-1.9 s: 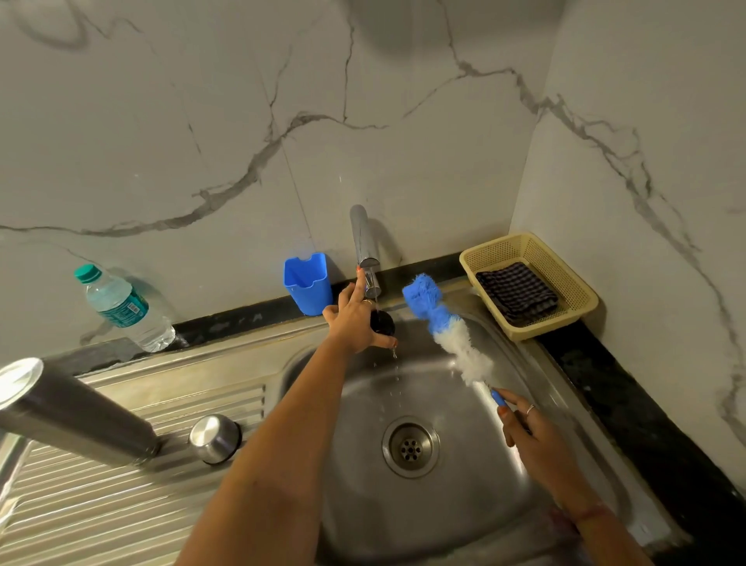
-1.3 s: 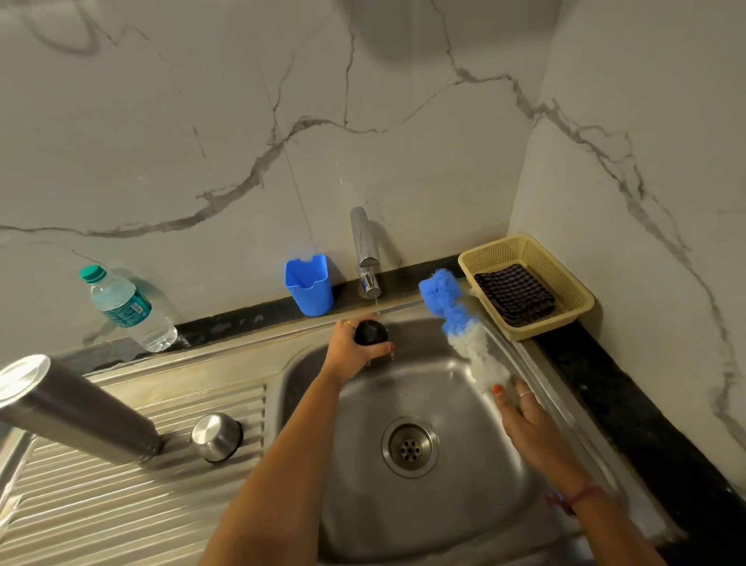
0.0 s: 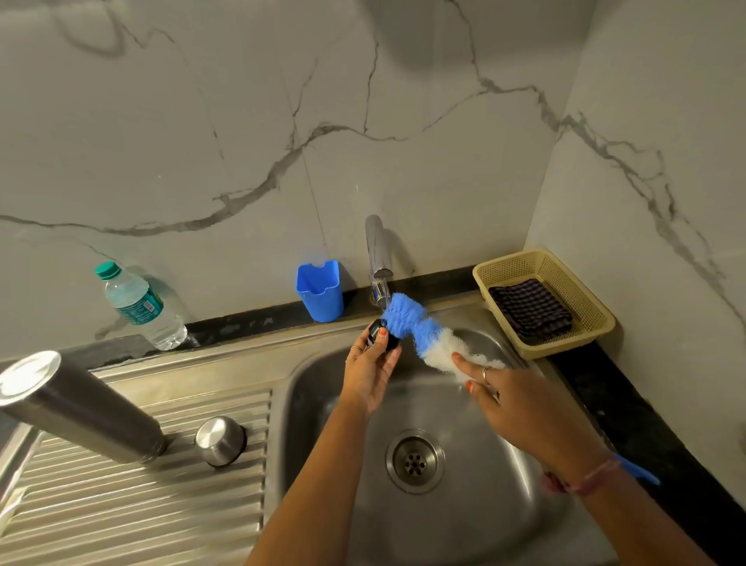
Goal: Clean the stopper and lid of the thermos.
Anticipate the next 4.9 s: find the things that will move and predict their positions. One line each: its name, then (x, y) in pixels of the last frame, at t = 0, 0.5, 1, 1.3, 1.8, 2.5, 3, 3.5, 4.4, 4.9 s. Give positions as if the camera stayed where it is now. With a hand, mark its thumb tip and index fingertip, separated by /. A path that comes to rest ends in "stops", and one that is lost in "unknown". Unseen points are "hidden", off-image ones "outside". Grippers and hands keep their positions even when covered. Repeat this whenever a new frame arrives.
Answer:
blue and white bottle brush: (452, 355) (452, 341) (436, 336) (433, 331) (435, 336) (433, 344) (436, 344) (430, 339) (436, 344) (423, 353)
left hand: (385, 338)/(384, 328) (402, 341)/(396, 329) (398, 342)/(393, 331) (406, 346)/(395, 330) (397, 346)/(387, 333) (381, 334)/(381, 329) (385, 333)/(386, 324) (375, 327)/(380, 323) (366, 308)/(385, 308) (363, 304)/(388, 302)
right hand: (467, 373)/(452, 337) (459, 357)/(440, 318) (440, 348)/(425, 318) (438, 337)/(424, 320) (444, 342)/(428, 321) (441, 361)/(428, 318) (453, 368)/(432, 323) (446, 364)/(426, 318) (449, 376)/(436, 327) (444, 387)/(432, 336)

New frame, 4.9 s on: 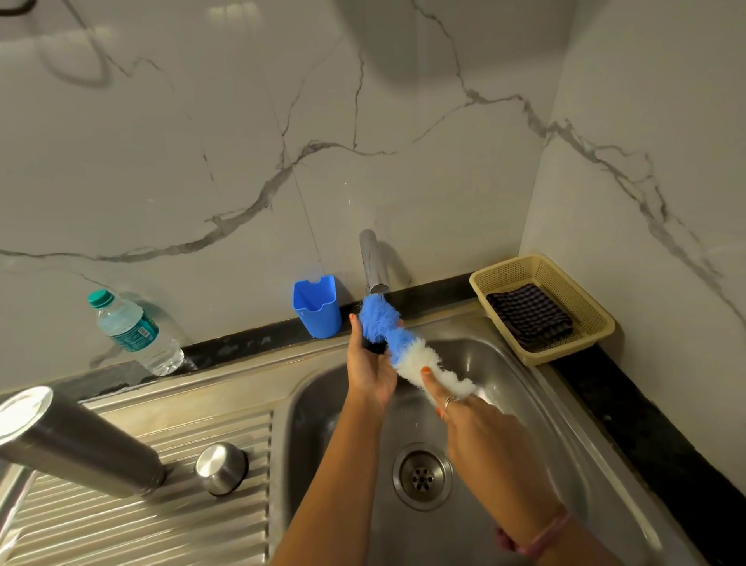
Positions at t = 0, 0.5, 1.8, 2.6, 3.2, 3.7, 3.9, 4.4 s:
blue and white bottle brush: (424, 368) (439, 357) (430, 366) (446, 364) (450, 363) (432, 365) (444, 360) (440, 368)
left hand: (361, 319)/(386, 315) (364, 325)/(382, 322) (368, 321)/(383, 318) (361, 332)/(387, 328) (364, 325)/(391, 330) (364, 320)/(392, 318) (366, 326)/(391, 322) (375, 329)/(394, 326)
right hand: (448, 401)/(432, 350) (461, 392)/(448, 342) (456, 402)/(448, 351) (465, 395)/(462, 348) (466, 398)/(457, 350) (454, 401)/(447, 352) (462, 398)/(458, 349) (458, 400)/(448, 353)

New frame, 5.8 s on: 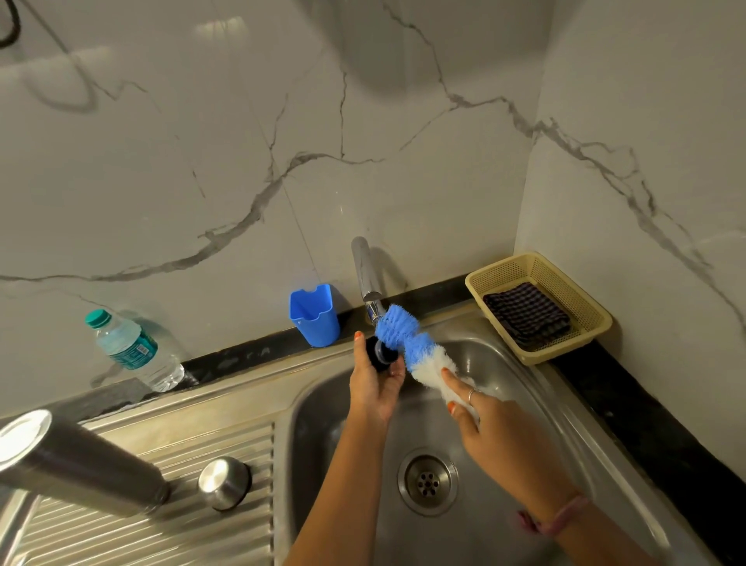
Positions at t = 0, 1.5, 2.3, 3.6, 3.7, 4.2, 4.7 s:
black thermos stopper: (381, 354) (382, 351) (379, 343) (386, 355) (381, 355) (366, 349) (368, 346)
blue and white bottle brush: (441, 372) (431, 372) (428, 360) (429, 361) (427, 362) (436, 365) (437, 361)
left hand: (364, 335)/(385, 340) (373, 333)/(381, 332) (369, 323)/(382, 323) (382, 335)/(380, 332) (378, 337)/(371, 336) (371, 338)/(378, 336) (375, 339)/(380, 333)
right hand: (451, 393)/(444, 351) (450, 389)/(440, 346) (441, 376)/(441, 331) (442, 371)/(437, 333) (439, 375)/(436, 334) (446, 368)/(440, 329) (448, 365)/(444, 332)

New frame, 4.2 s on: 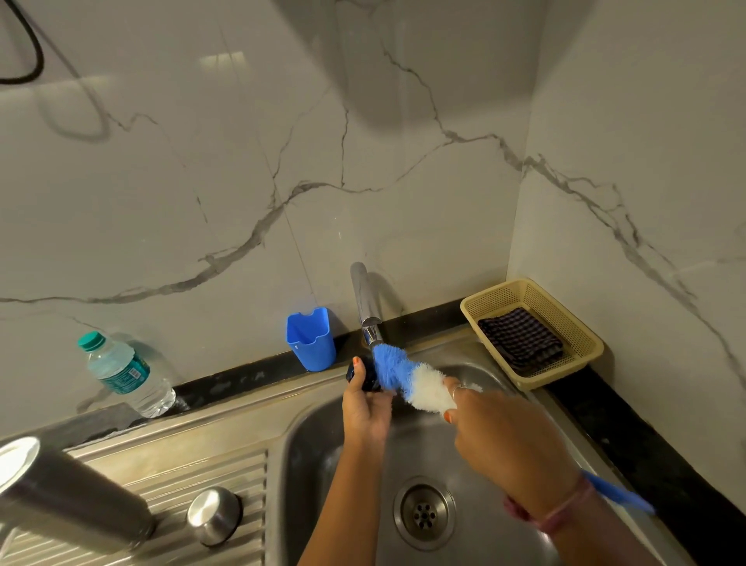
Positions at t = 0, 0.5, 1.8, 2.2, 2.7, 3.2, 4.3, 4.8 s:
black thermos stopper: (364, 373) (366, 371) (378, 371) (379, 369) (378, 370) (381, 358) (373, 366) (371, 362)
blue and white bottle brush: (435, 391) (435, 387) (435, 370) (430, 367) (419, 367) (432, 362) (425, 369) (425, 364)
left hand: (369, 363)/(375, 361) (372, 363)/(377, 357) (377, 359)/(380, 353) (385, 366)/(376, 354) (387, 372)/(377, 358) (387, 366)/(372, 352) (372, 354)/(362, 347) (371, 359)/(374, 349)
right hand: (445, 394)/(439, 355) (446, 391)/(442, 357) (440, 378)/(439, 347) (436, 372)/(434, 342) (429, 377)/(429, 351) (440, 374)/(441, 340) (435, 379)/(435, 353) (433, 376)/(433, 342)

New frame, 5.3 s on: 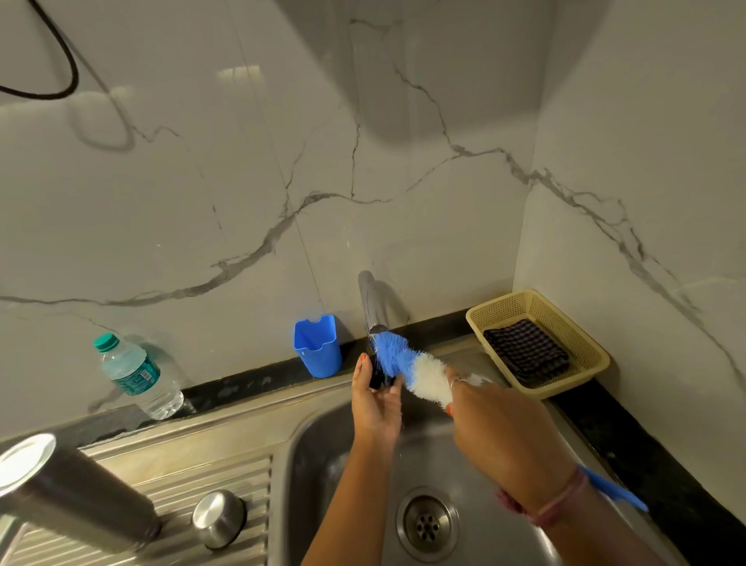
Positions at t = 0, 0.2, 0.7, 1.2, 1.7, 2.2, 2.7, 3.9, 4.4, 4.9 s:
blue and white bottle brush: (436, 380) (436, 366) (437, 364) (428, 391) (428, 399) (435, 409) (441, 401) (439, 400) (448, 392) (434, 391)
left hand: (374, 360)/(374, 356) (381, 358)/(375, 350) (376, 356)/(392, 355) (371, 359)/(391, 366) stops
right hand: (443, 387)/(442, 353) (445, 381)/(448, 354) (444, 377)/(447, 340) (440, 410)/(441, 369) (444, 423)/(447, 381) (449, 437)/(453, 391) (455, 429)/(457, 389) (450, 427)/(452, 389) (458, 413)/(462, 378) (450, 411)/(451, 373)

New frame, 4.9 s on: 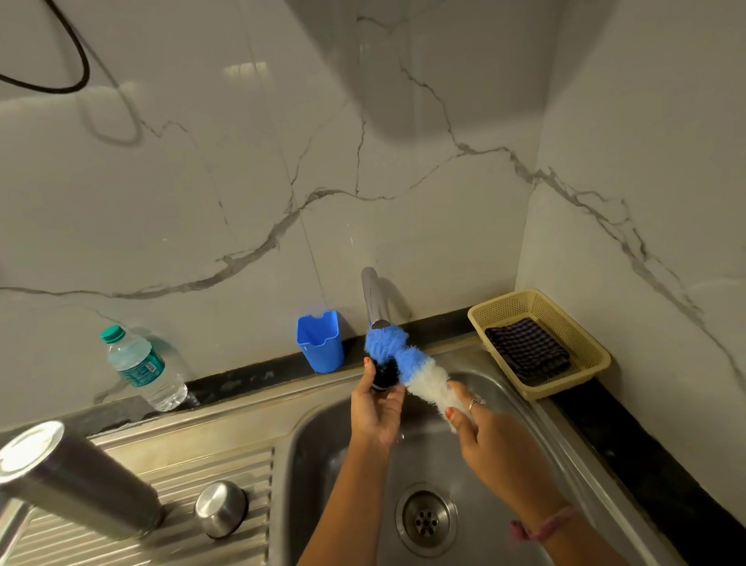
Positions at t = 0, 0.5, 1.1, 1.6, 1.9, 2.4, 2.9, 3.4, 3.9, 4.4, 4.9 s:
blue and white bottle brush: (435, 386) (441, 388) (444, 381) (446, 389) (436, 399) (449, 394) (439, 397) (470, 411) stops
left hand: (378, 362)/(391, 361) (378, 359)/(392, 362) (378, 361)/(383, 359) (369, 360)/(384, 355) (372, 354)/(389, 351) (368, 354)/(389, 351) (374, 359)/(390, 353) (399, 392)/(382, 363) (401, 404)/(375, 361) (404, 396)/(372, 337) (406, 396)/(374, 334)
right hand: (450, 406)/(452, 369) (453, 406)/(456, 372) (457, 398)/(460, 364) (459, 414)/(461, 378) (451, 421)/(452, 385) (463, 419)/(467, 384) (454, 422)/(457, 386) (482, 429)/(487, 400) stops

